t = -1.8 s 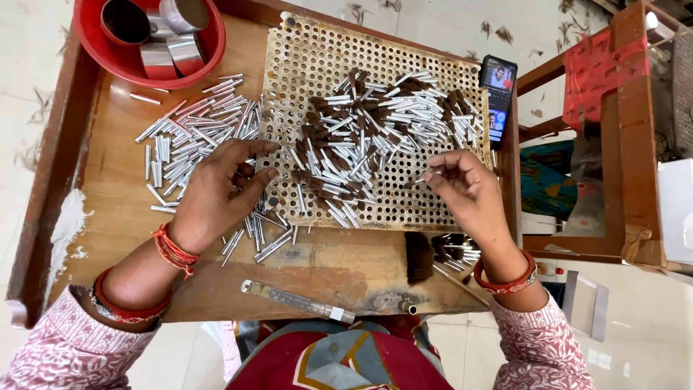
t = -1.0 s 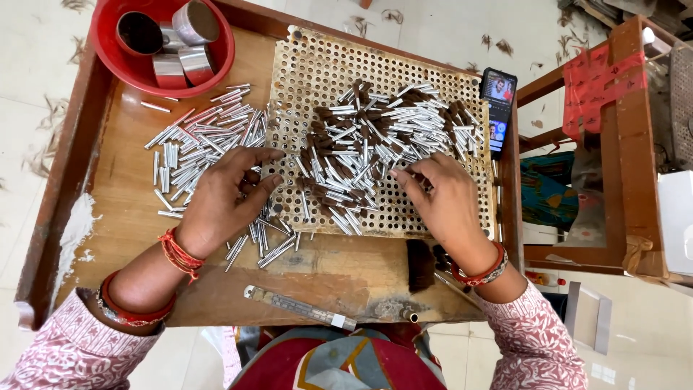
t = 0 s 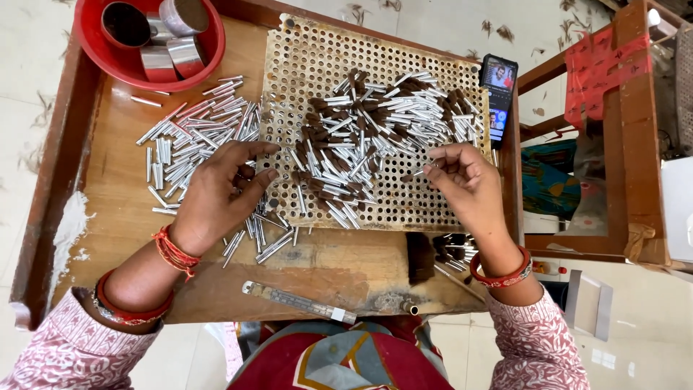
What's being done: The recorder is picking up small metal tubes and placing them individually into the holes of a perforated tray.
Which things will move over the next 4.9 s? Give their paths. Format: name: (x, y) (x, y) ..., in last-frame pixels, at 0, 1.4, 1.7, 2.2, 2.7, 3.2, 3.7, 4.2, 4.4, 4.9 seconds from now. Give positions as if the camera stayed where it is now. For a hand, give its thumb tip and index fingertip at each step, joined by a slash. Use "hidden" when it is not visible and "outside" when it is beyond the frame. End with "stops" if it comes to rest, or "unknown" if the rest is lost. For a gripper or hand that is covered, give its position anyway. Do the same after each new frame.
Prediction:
silver tube with brown bristles: hidden hidden hidden hidden (412, 148) (425, 158) hidden hidden hidden hidden
right hand: (428, 170)/(433, 156) (436, 166)/(435, 159) (432, 163)/(436, 153) (404, 160)/(416, 151) (425, 154)/(423, 142) (438, 154)/(446, 136) (419, 160)/(438, 166) (400, 163)/(407, 154) (408, 163)/(415, 157) (412, 163)/(417, 152)

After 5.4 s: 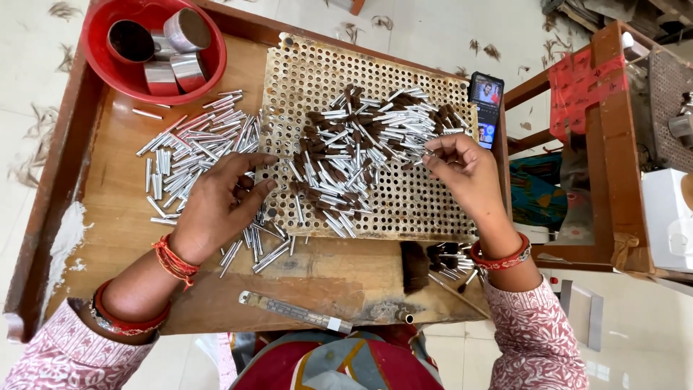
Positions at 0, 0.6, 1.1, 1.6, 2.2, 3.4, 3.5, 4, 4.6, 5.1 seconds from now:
silver tube with brown bristles: hidden hidden hidden hidden hidden hidden hidden (374, 146) (410, 163) hidden
right hand: (426, 160)/(428, 149) (403, 164)/(427, 167) (411, 167)/(412, 159) (418, 159)/(422, 144) (396, 162)/(400, 154) (410, 164)/(428, 169) (405, 170)/(432, 179) (384, 150)/(383, 131) (415, 163)/(422, 147) (403, 165)/(412, 165)

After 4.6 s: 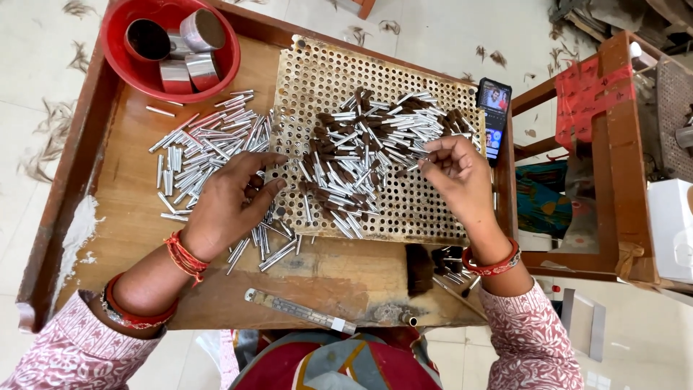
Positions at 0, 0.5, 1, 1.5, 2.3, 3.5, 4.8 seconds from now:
silver tube with brown bristles: hidden hidden (383, 182) (414, 176) hidden hidden hidden
right hand: (422, 165)/(429, 149) (411, 167)/(419, 166) (391, 188)/(400, 185) (427, 180)/(422, 171) (399, 180)/(425, 185) (424, 159)/(424, 148) (392, 187)/(401, 178)

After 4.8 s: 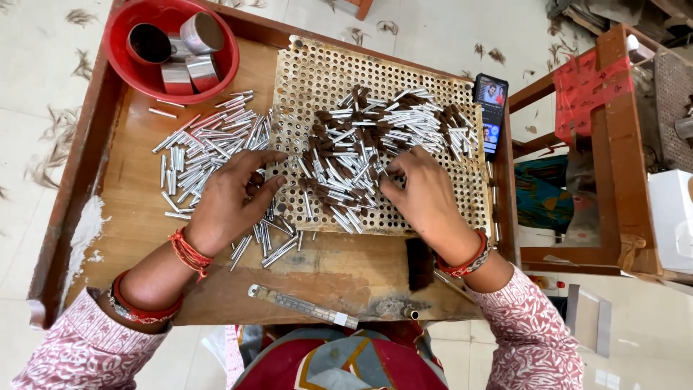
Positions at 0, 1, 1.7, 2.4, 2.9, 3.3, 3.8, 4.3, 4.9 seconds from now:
silver tube with brown bristles: hidden hidden (383, 163) (406, 182) hidden hidden hidden hidden hidden
silver tube with brown bristles: hidden hidden hidden hidden hidden (389, 167) (402, 181) hidden hidden
right hand: (388, 181)/(396, 173) (420, 168)/(424, 158) (391, 168)/(392, 160) (418, 176)/(419, 165) (391, 182)/(418, 187) (393, 177)/(396, 171) (409, 178)/(409, 167) (396, 179)/(413, 181) (388, 172)/(391, 167)

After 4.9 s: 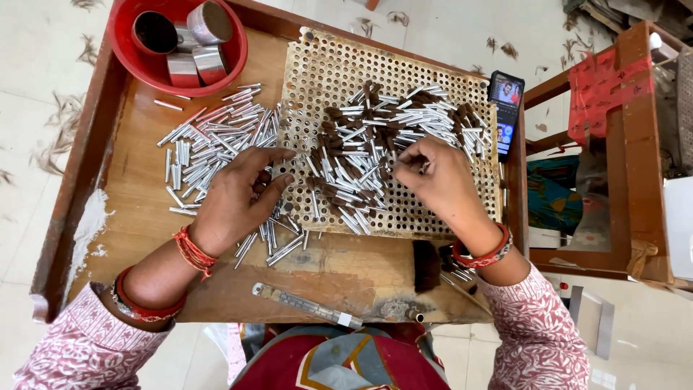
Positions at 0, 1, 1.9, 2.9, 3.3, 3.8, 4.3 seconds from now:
silver tube with brown bristles: hidden hidden hidden hidden (396, 153) (416, 158) hidden
right hand: (399, 170)/(402, 164) (399, 180)/(419, 182) (425, 162)/(422, 156) (397, 161)/(412, 167) (402, 164)/(405, 157) (419, 161)/(422, 146) (393, 167)/(425, 175)

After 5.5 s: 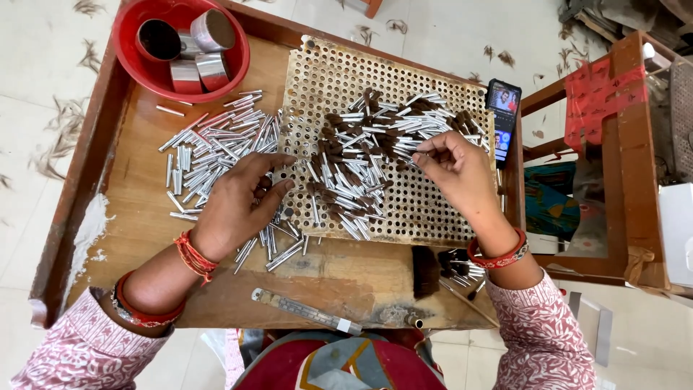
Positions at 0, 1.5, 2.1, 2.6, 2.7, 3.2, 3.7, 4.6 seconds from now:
left hand: (288, 186)/(289, 159) (289, 187)/(292, 160) (289, 187)/(293, 159) (310, 223)/(280, 153) (320, 242)/(291, 158) (303, 231)/(279, 146) (298, 248)/(291, 158) (295, 248)/(290, 155)
right hand: (417, 157)/(423, 152) (408, 161)/(411, 148) (395, 165)/(419, 171) (346, 219)/(384, 174) (346, 218)/(379, 175) (350, 208)/(354, 201) (332, 216)/(337, 208) (310, 221)/(325, 211)

